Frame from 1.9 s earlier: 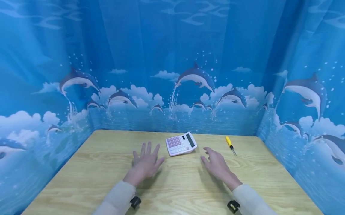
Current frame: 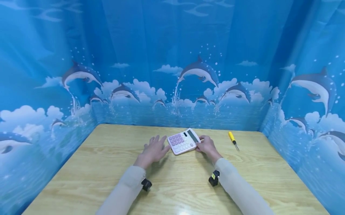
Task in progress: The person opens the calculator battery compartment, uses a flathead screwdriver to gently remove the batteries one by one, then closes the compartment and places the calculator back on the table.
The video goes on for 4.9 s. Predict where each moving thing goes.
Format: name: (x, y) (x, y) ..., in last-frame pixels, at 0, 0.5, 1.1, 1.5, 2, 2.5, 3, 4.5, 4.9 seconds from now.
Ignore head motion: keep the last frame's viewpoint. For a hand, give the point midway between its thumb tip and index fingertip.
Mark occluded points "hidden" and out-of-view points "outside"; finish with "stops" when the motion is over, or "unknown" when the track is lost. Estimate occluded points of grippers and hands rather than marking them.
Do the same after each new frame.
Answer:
white and pink calculator: (184, 142) (184, 146) (182, 156) (181, 161) (180, 161) (180, 162) stops
left hand: (167, 141) (166, 143) (167, 150) (168, 153) (168, 154) (168, 154) (166, 155) (167, 162) (167, 159)
right hand: (197, 142) (198, 144) (195, 148) (192, 150) (194, 153) (194, 157) (191, 157) stops

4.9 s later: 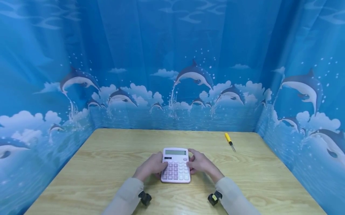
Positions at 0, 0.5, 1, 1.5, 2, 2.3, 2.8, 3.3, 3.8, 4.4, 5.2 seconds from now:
white and pink calculator: (176, 165) (176, 165) (176, 164) (176, 163) (176, 163) (176, 161) (177, 159) (177, 158) stops
left hand: (165, 161) (165, 159) (166, 159) (167, 158) (167, 156) (168, 153) stops

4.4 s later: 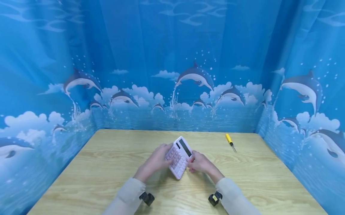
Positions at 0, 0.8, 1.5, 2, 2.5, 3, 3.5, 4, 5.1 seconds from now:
right hand: (188, 163) (188, 159) (188, 156) stops

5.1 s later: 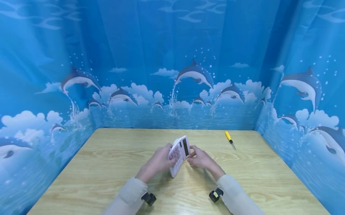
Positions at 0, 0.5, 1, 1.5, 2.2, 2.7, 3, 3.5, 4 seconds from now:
right hand: (188, 154) (188, 154) (188, 154) (187, 154) (187, 154) (187, 154) (188, 154) (188, 143) (187, 143)

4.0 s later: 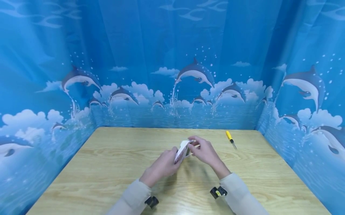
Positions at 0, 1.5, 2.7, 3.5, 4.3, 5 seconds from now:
white and pink calculator: (182, 152) (188, 162) (188, 167) (186, 168) (184, 167) (183, 168)
left hand: (180, 158) (186, 170) (176, 158) (173, 154) (174, 158) (172, 159)
right hand: (188, 142) (193, 147) (194, 152) (193, 155) (192, 155) (189, 157)

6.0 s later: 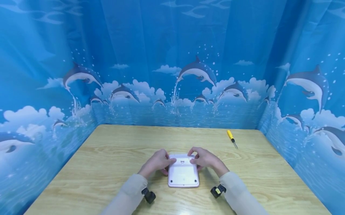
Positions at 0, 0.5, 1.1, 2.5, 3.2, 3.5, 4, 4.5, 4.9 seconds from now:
right hand: (189, 160) (189, 161) (189, 161) (189, 162) (189, 162) (189, 162) (190, 160) (182, 160) (180, 161)

